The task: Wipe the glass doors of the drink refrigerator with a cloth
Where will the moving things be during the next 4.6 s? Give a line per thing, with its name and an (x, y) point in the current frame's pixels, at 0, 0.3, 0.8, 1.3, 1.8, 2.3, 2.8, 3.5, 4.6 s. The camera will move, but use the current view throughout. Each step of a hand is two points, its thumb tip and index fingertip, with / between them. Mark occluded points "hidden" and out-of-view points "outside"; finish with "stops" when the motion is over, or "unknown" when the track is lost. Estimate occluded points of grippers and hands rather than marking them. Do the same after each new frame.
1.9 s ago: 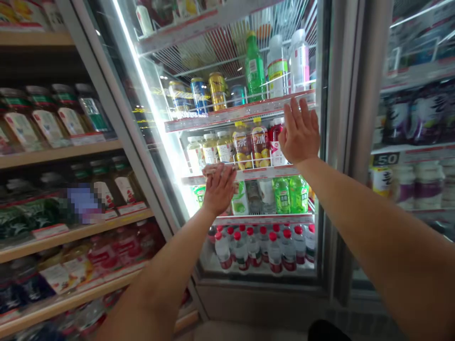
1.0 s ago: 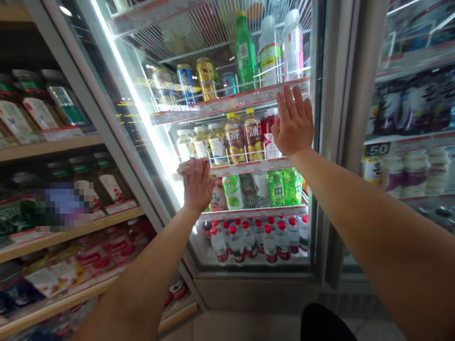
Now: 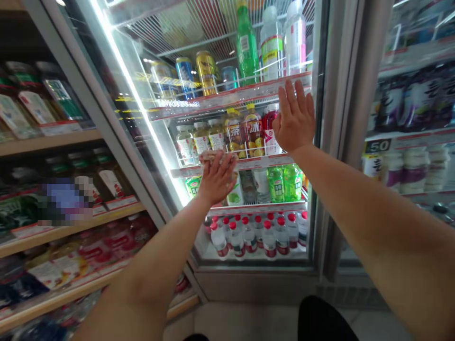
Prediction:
small beige cleaning cloth: (216, 159) (206, 143) (222, 146) (217, 148) (207, 151) (204, 154) (182, 152) (173, 132) (186, 145)
left hand: (232, 176)/(234, 158) (215, 158)/(223, 139) (236, 161)/(237, 143) (237, 165)/(234, 144) (224, 165)/(219, 145) (219, 166)/(215, 146) (204, 163)/(194, 144) (196, 138)/(183, 120) (210, 158)/(198, 137)

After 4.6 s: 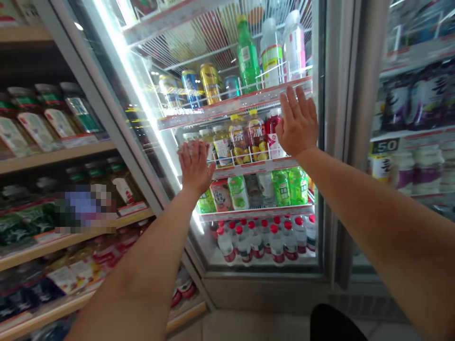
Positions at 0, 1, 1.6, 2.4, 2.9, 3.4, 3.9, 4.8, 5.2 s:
small beige cleaning cloth: (193, 152) (231, 160) (195, 148) (233, 135) (207, 132) (179, 129) (249, 123) (167, 169) (254, 172)
left hand: (216, 163)/(204, 143) (240, 180)/(249, 165) (205, 137)/(187, 133) (248, 146)/(241, 128) unknown

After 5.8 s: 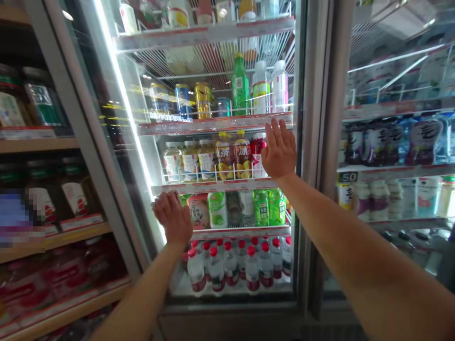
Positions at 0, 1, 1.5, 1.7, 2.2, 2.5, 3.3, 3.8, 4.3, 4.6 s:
small beige cleaning cloth: (166, 205) (184, 205) (215, 232) (185, 240) (254, 255) (198, 252) (214, 235) (235, 260) (244, 251) (246, 250)
left hand: (188, 206)/(176, 191) (207, 214)/(197, 196) (224, 248)/(230, 233) (200, 249)/(203, 232) (253, 273)/(267, 260) (200, 263)/(214, 254) (221, 242)/(221, 223) (181, 253)/(171, 252) (208, 236)/(206, 230) (199, 240)/(199, 233)
right hand: (267, 147)/(265, 123) (267, 148)/(267, 124) (267, 146)/(267, 124) (267, 147)/(267, 124) (268, 147)/(267, 124) (267, 145)/(268, 123) (222, 257)/(206, 239) (235, 274)/(221, 266) (238, 265)/(230, 250) (243, 263)/(233, 249)

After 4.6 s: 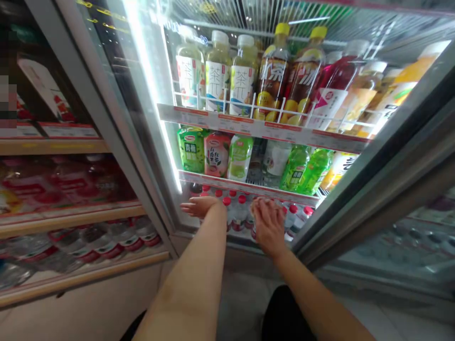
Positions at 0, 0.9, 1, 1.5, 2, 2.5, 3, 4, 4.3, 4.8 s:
small beige cleaning cloth: (267, 209) (254, 199) (285, 163) (372, 76) outside hidden hidden outside outside hidden
left hand: (210, 185)/(210, 177) (219, 185)/(212, 182) (221, 181)/(214, 178) (189, 132)/(165, 109) outside outside outside unknown
right hand: (259, 220)/(254, 205) (252, 207)/(240, 193) (276, 176)/(270, 155) (336, 106)/(347, 57) unknown

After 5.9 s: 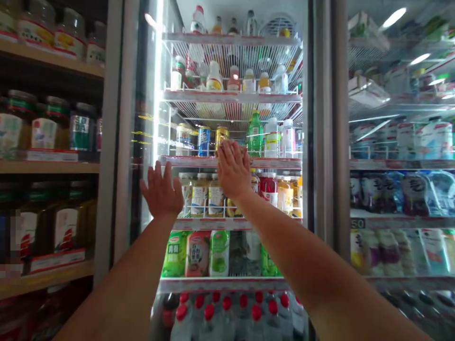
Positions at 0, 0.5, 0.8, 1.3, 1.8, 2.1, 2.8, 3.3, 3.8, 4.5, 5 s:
small beige cleaning cloth: (232, 152) (279, 138) (293, 136) (241, 140) (217, 164) (283, 127) (289, 128) (256, 132) (219, 150) (205, 172) (278, 142)
right hand: (220, 165)/(218, 147) (268, 149)/(264, 134) (282, 142)/(283, 127) (226, 148)/(226, 131) (212, 175)/(202, 163) (271, 135)/(270, 119) (274, 129)/(282, 115) (240, 140)/(243, 122) (204, 164)/(203, 145) (200, 186)/(190, 172) (268, 154)/(265, 136)

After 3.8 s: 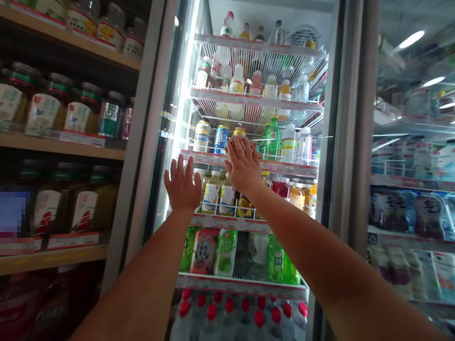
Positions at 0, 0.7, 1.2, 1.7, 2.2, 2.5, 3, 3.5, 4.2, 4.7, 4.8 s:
small beige cleaning cloth: (242, 149) (227, 168) (301, 147) (284, 146) (259, 150) (252, 153) (232, 178) (296, 147) (216, 163) (304, 137) (302, 137)
right hand: (226, 161)/(227, 143) (221, 182)/(212, 167) (290, 157)/(289, 140) (265, 154)/(271, 136) (241, 163)/(244, 142) (234, 167)/(237, 147) (227, 196)/(218, 179) (283, 157)/(284, 140) (208, 177)/(200, 161) (290, 142)/(294, 125) (287, 141)/(295, 124)

